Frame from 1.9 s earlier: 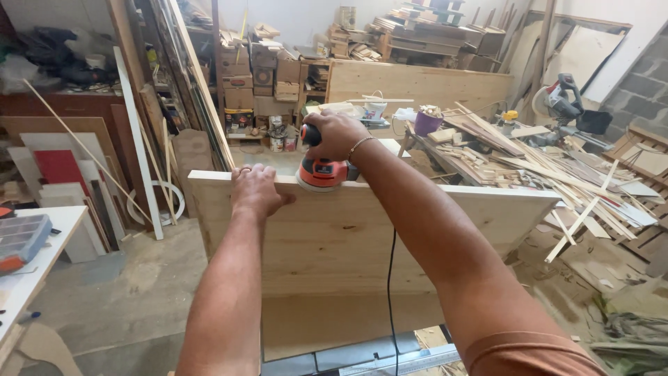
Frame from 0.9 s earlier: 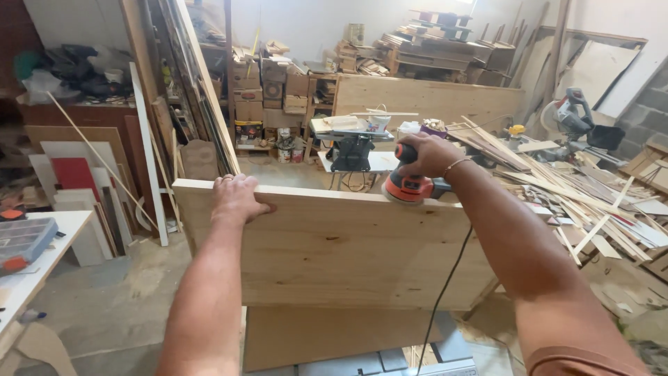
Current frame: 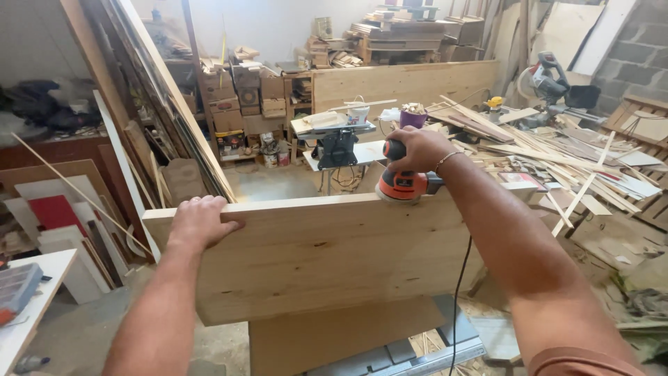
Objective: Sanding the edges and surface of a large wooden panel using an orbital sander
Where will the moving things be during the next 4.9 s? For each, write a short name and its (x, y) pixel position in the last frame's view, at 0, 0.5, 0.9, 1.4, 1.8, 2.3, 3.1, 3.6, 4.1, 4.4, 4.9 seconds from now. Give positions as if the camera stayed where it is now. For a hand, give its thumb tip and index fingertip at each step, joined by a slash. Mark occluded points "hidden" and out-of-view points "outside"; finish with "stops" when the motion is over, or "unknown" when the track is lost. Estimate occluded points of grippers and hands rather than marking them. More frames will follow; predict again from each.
orange and black orbital sander: (403, 179) (356, 187) (327, 188) (283, 190) (248, 189) (204, 193) (262, 191) (328, 185) (282, 191) (251, 194) (206, 194)
left hand: (238, 227)/(221, 214) (170, 223)/(163, 221) (174, 226)/(177, 229) (154, 226)/(172, 233) (156, 228)/(175, 238) (152, 226)/(173, 239) (148, 228)/(171, 239) (149, 227)/(172, 234) (153, 227)/(175, 232) (155, 227)/(176, 237) (155, 227)/(172, 231)
right hand: (389, 171)/(387, 141) (340, 179)/(342, 146) (309, 178)/(311, 144) (265, 182)/(264, 148) (231, 183)/(227, 148) (183, 188)/(178, 152) (249, 187)/(242, 152) (316, 179)/(310, 144) (269, 186)/(261, 149) (236, 188)/(229, 151) (189, 190)/(179, 153)

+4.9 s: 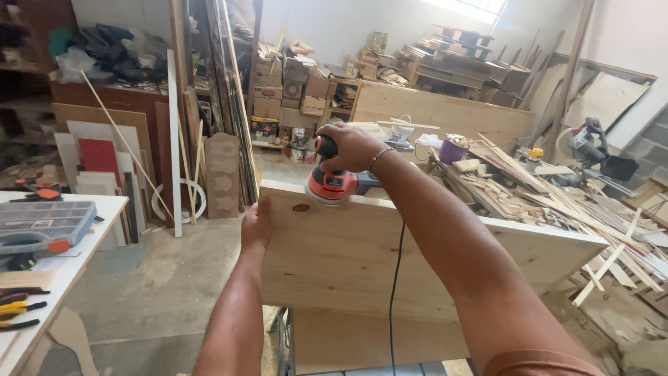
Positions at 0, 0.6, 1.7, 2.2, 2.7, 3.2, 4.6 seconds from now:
orange and black orbital sander: (332, 179) (288, 171) (305, 173) (370, 184) (402, 193) (359, 188) (270, 171)
right hand: (321, 171)/(317, 134) (275, 166)/(270, 126) (293, 166)/(288, 129) (364, 177)/(357, 142) (395, 185)/(389, 149) (350, 180)/(345, 143) (255, 162)/(249, 123)

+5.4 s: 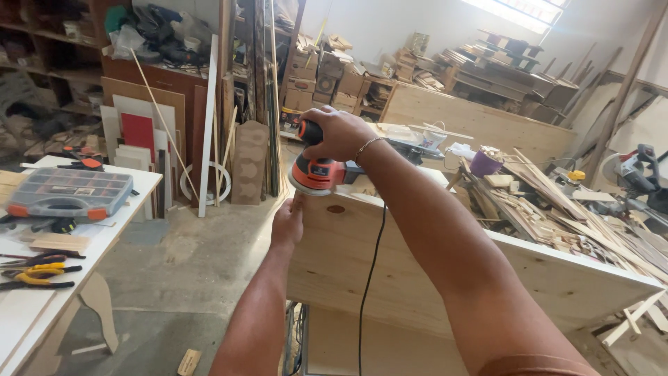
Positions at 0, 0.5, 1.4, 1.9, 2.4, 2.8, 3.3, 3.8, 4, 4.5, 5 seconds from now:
orange and black orbital sander: (318, 167) (363, 184) (457, 218) (445, 220) (399, 199) (358, 186) (317, 174) (322, 177) (339, 180) (385, 195) (434, 206)
left hand: (302, 193)/(303, 209) (298, 200)/(298, 211) (290, 208)/(293, 221) (287, 211)/(292, 225) (292, 204)/(294, 219) (294, 203)/(295, 218) stops
right hand: (305, 158)/(300, 119) (353, 175)/(349, 135) (454, 213)/(450, 172) (442, 217)/(439, 174) (391, 194)/(389, 152) (348, 178)/(346, 136) (305, 165)/(301, 123) (310, 169)/(307, 127) (327, 172)/(325, 130) (378, 188)/(375, 148) (429, 200)/(424, 161)

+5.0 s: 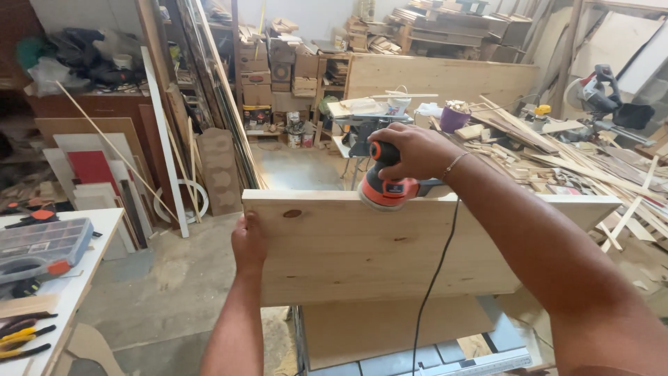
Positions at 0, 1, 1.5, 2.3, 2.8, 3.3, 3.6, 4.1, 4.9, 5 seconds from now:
orange and black orbital sander: (389, 184) (294, 182) (262, 180) (344, 184) (410, 186) (471, 185) (496, 186) (455, 184) (348, 183) (329, 182)
right hand: (383, 179)/(371, 140) (279, 174)/(267, 133) (244, 173)/(232, 132) (336, 177)/(323, 137) (404, 180)/(393, 140) (465, 179)/(459, 142) (490, 177)/(485, 143) (448, 178)/(440, 141) (336, 176)/(326, 136) (318, 176)/(306, 135)

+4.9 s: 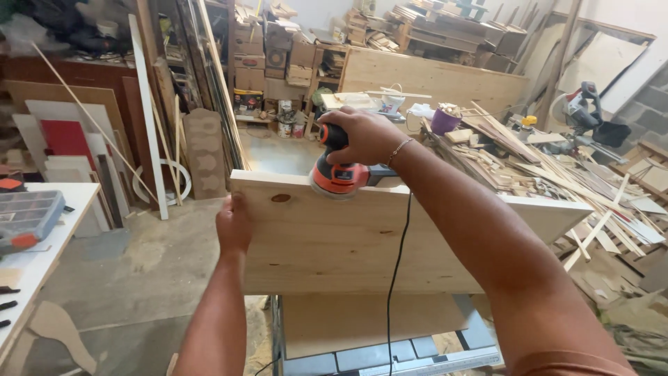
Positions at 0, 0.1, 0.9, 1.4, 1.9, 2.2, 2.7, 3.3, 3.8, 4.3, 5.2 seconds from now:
orange and black orbital sander: (340, 170) (321, 168) (255, 163) (295, 169) (366, 175) (407, 180) (468, 186) (529, 190) (543, 193) (499, 189) (398, 177)
left hand: (237, 192)/(248, 203) (239, 192)/(247, 203) (240, 191)/(249, 201) (239, 194)/(247, 205) (236, 196)/(246, 207) (231, 198)/(239, 206) (226, 197)/(234, 206) (224, 197)/(226, 206) (226, 198)/(230, 206) (233, 198)/(236, 204) (229, 200)/(240, 211)
right hand: (329, 163)/(321, 121) (310, 161)/(301, 118) (238, 153)/(227, 110) (282, 159)/(274, 117) (357, 167)/(352, 127) (400, 172)/(396, 134) (464, 177)/(460, 143) (526, 180)/(522, 152) (540, 182)/(537, 153) (494, 178)/(488, 147) (389, 169)/(382, 131)

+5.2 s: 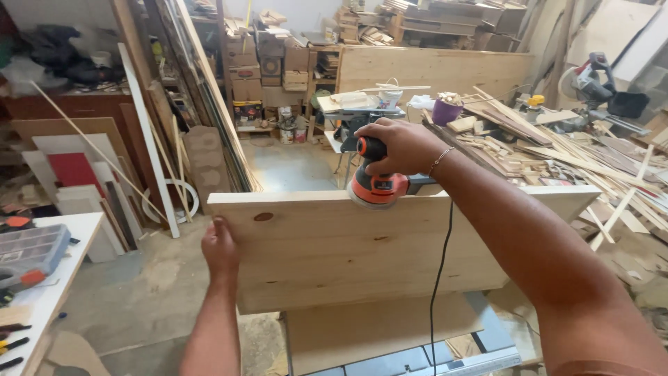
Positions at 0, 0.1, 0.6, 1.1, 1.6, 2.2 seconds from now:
orange and black orbital sander: (379, 182) (365, 181) (285, 185) (226, 193) (253, 193) (353, 188)
left hand: (215, 219)/(230, 228) (217, 218)/(232, 228) (218, 219)/(231, 226) (221, 224)/(232, 230) (215, 228)/(227, 236) (206, 226)/(214, 234)
right hand: (369, 174)/(358, 136) (355, 173)/(344, 135) (270, 178)/(257, 135) (206, 185)/(194, 140) (233, 178)/(221, 145) (340, 175)/(327, 141)

